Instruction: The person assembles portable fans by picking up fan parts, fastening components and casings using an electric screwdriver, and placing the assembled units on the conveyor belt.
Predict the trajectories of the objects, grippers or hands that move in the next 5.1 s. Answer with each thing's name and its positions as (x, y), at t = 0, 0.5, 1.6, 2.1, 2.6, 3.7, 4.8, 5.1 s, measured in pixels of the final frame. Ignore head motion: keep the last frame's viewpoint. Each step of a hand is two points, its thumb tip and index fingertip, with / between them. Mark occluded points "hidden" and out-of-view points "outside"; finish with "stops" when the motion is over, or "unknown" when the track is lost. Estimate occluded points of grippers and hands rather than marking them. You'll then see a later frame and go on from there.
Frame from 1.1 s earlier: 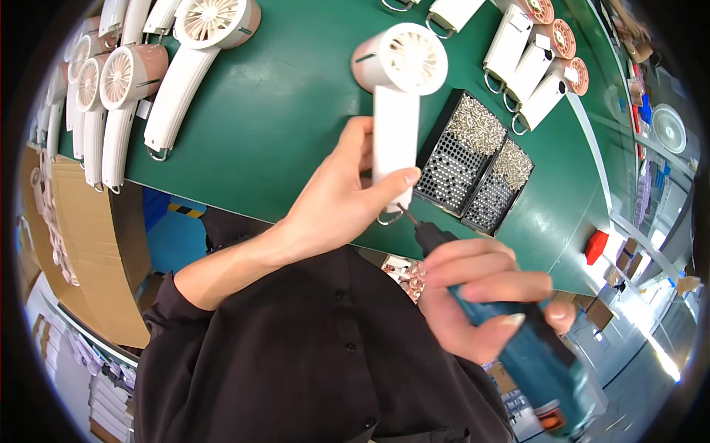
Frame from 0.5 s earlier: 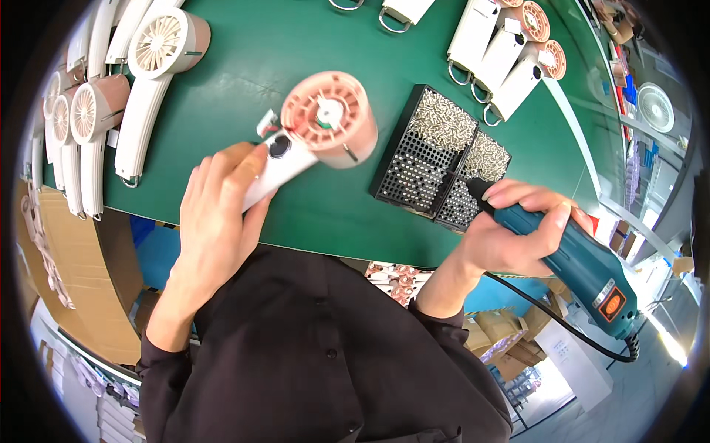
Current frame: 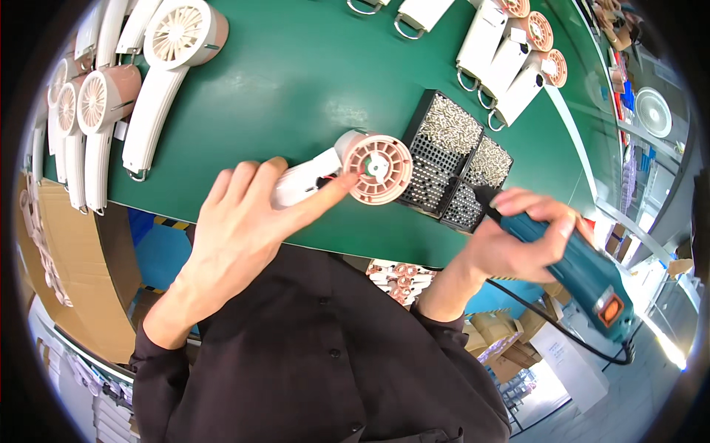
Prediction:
teal electric screwdriver: (564, 253) (524, 339) (498, 335) (498, 324) (541, 349) (559, 260) (462, 241) (441, 281)
left hand: (275, 203)/(339, 168) (287, 211)/(351, 177) (289, 223)/(355, 192) (295, 220)/(355, 177) (291, 220)/(349, 181) (284, 211)/(344, 173) (289, 216)/(345, 183) (283, 219)/(341, 183)
right hand: (571, 218)/(583, 213) (560, 344)/(592, 296) (501, 305)/(533, 270) (468, 276)/(498, 249) (539, 334)/(578, 306) (587, 242)/(581, 227) (467, 208)/(490, 136) (442, 260)/(490, 161)

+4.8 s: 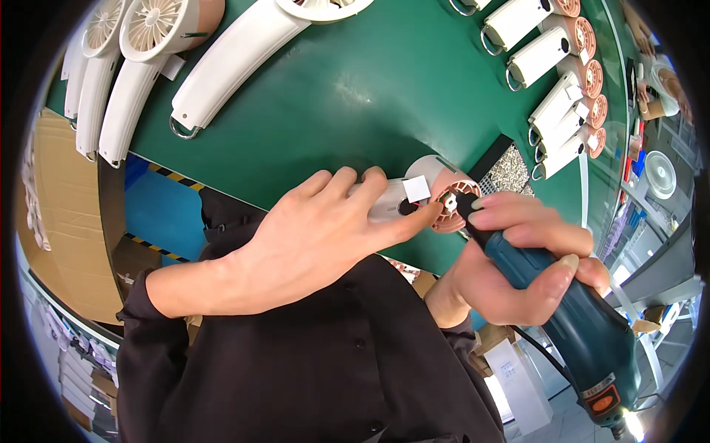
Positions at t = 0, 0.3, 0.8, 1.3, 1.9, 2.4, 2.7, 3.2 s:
teal electric screwdriver: (560, 305) (552, 326) (567, 305) (564, 293) (568, 289) (557, 342) (560, 341) (571, 309)
left hand: (356, 217)/(426, 203) (350, 219)/(421, 202) (349, 213)/(421, 196) (355, 210)/(426, 189) (360, 208)/(426, 188) (359, 210)/(435, 194) (361, 211)/(437, 194) (356, 215)/(424, 181)
right hand: (568, 288)/(591, 255) (550, 314)/(595, 278) (583, 288)/(586, 284) (576, 268)/(578, 268) (577, 260)/(576, 260) (576, 354)/(598, 334) (570, 346)/(598, 326) (574, 277)/(586, 261)

